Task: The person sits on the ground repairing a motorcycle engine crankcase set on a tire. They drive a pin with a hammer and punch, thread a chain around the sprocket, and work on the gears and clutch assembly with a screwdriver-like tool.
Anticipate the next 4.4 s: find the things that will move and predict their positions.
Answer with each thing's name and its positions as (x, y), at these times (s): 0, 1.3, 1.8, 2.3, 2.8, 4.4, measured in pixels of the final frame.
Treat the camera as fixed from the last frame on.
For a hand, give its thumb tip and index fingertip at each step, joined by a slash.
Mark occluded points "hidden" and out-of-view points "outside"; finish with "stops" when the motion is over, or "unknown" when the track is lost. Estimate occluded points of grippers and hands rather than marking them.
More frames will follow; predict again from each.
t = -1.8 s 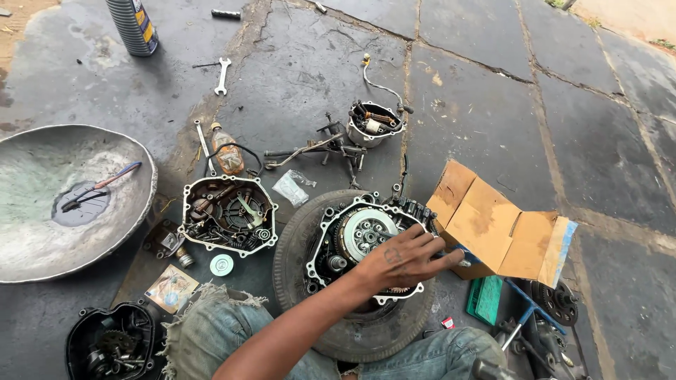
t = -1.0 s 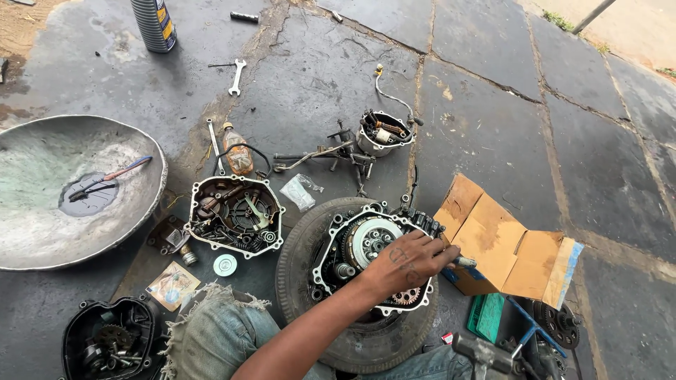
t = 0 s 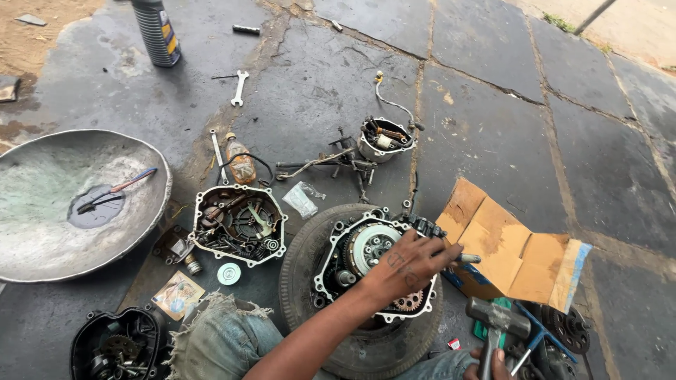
steel club hammer: hidden (495, 315) (503, 325) (511, 335) (487, 262) (492, 343)
blue-handled screwdriver punch: (462, 259) (448, 281) (450, 261) (447, 252) (438, 243) (444, 247)
left hand: (443, 261)/(458, 247) (428, 268)/(441, 256) (427, 261)/(445, 252) (425, 255)/(441, 249) (433, 253)/(436, 238) (421, 250)/(437, 238)

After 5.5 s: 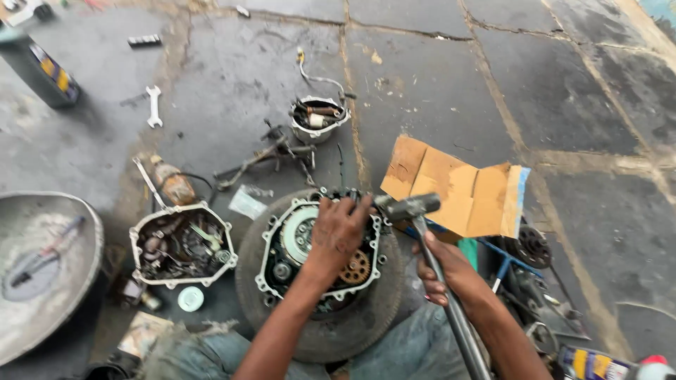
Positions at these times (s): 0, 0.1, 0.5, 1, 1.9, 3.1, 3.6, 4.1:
steel club hammer: (415, 216) (449, 227) (482, 299) (476, 286) (432, 282) (452, 301) (457, 291) (462, 280)
blue-handled screwdriver punch: (374, 202) (393, 213) (400, 224) (395, 252) (389, 251) (393, 247) (399, 240) (397, 242)
left hand: (367, 208)/(366, 196) (380, 217)/(382, 201) (384, 228)/(391, 213) (404, 268)/(381, 249) (390, 251)/(378, 250) (395, 266)/(387, 243) (399, 251)/(390, 236) (396, 252)/(389, 238)
right hand: (424, 236)/(413, 254) (456, 247)/(438, 260) (487, 315)/(466, 317) (481, 300)/(464, 306) (430, 309)/(402, 297) (454, 321)/(434, 318) unknown

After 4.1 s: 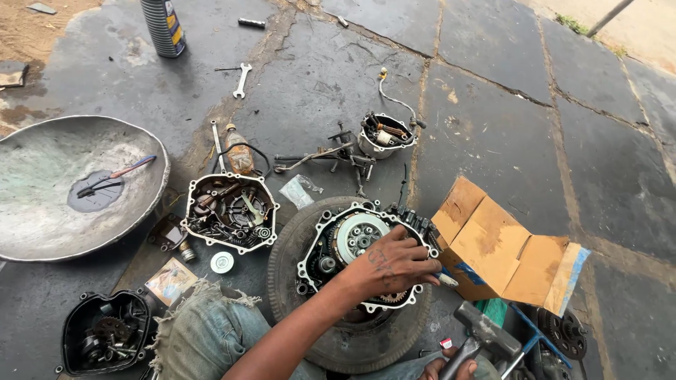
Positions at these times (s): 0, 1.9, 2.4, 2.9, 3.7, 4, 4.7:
steel club hammer: (481, 338) hidden (517, 316) (497, 292) (527, 363) (507, 368) (499, 289)
blue-handled screwdriver punch: (440, 277) (447, 267) (449, 261) (441, 259) (443, 269) (443, 259) (437, 258)
left hand: (437, 286)/(433, 270) (440, 272)/(443, 256) (442, 269)/(442, 252) (437, 269)/(437, 252) (432, 270)/(445, 255) (435, 261)/(438, 248) (433, 264)/(432, 247)

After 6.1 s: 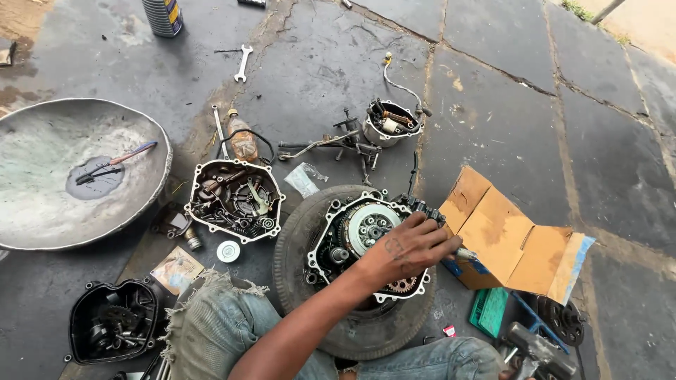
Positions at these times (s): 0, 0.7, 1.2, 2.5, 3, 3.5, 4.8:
steel club hammer: (536, 356) (517, 265) (526, 272) (529, 293) (523, 291) (518, 290) (561, 305)
blue-handled screwdriver punch: (459, 252) (459, 247) (460, 239) (455, 254) (454, 237) (460, 233) (468, 247)
left hand: (445, 254)/(456, 242) (452, 250)/(449, 235) (449, 244)/(449, 232) (448, 257)/(447, 241) (438, 241)/(447, 218) (453, 245)/(455, 217) (445, 247)/(458, 230)
right hand: (549, 355)/(514, 344) (524, 293)/(491, 297) (533, 298)/(496, 300) (533, 319)/(498, 315) unknown

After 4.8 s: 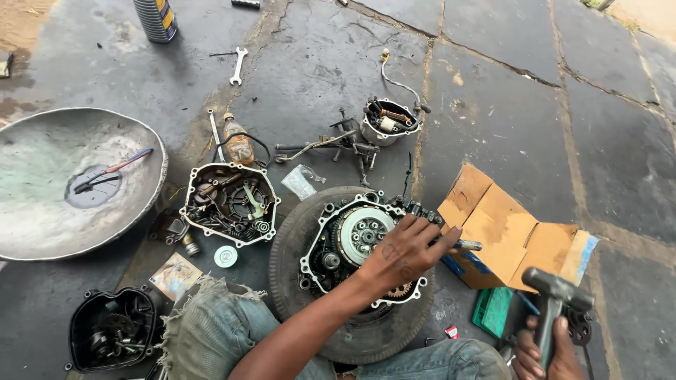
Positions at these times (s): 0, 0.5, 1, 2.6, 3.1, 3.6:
steel club hammer: (553, 299) (543, 274) (532, 245) hidden hidden (499, 302)
blue-handled screwdriver punch: (462, 244) (452, 220) (449, 214) (452, 268) (452, 271) (445, 265)
left hand: (439, 245)/(451, 228) (424, 228)/(443, 204) (426, 224)/(440, 200) (447, 274)/(438, 258) (452, 288)/(431, 266) (423, 248)/(421, 255)

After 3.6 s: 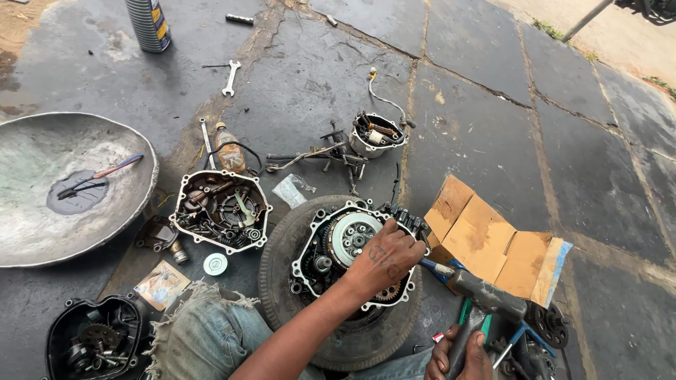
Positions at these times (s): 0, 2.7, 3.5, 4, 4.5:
steel club hammer: (484, 304) (492, 295) (486, 289) (500, 297) (515, 304)
blue-handled screwdriver punch: (432, 266) (440, 260) (437, 259) (440, 253) (440, 251)
left hand: (411, 249)/(408, 256) (419, 250)/(416, 255) (421, 248)/(418, 252) (424, 253)/(435, 241) (439, 258)/(427, 244)
right hand: (484, 335)/(451, 332) (494, 323)/(465, 327) (484, 326)/(455, 331) unknown

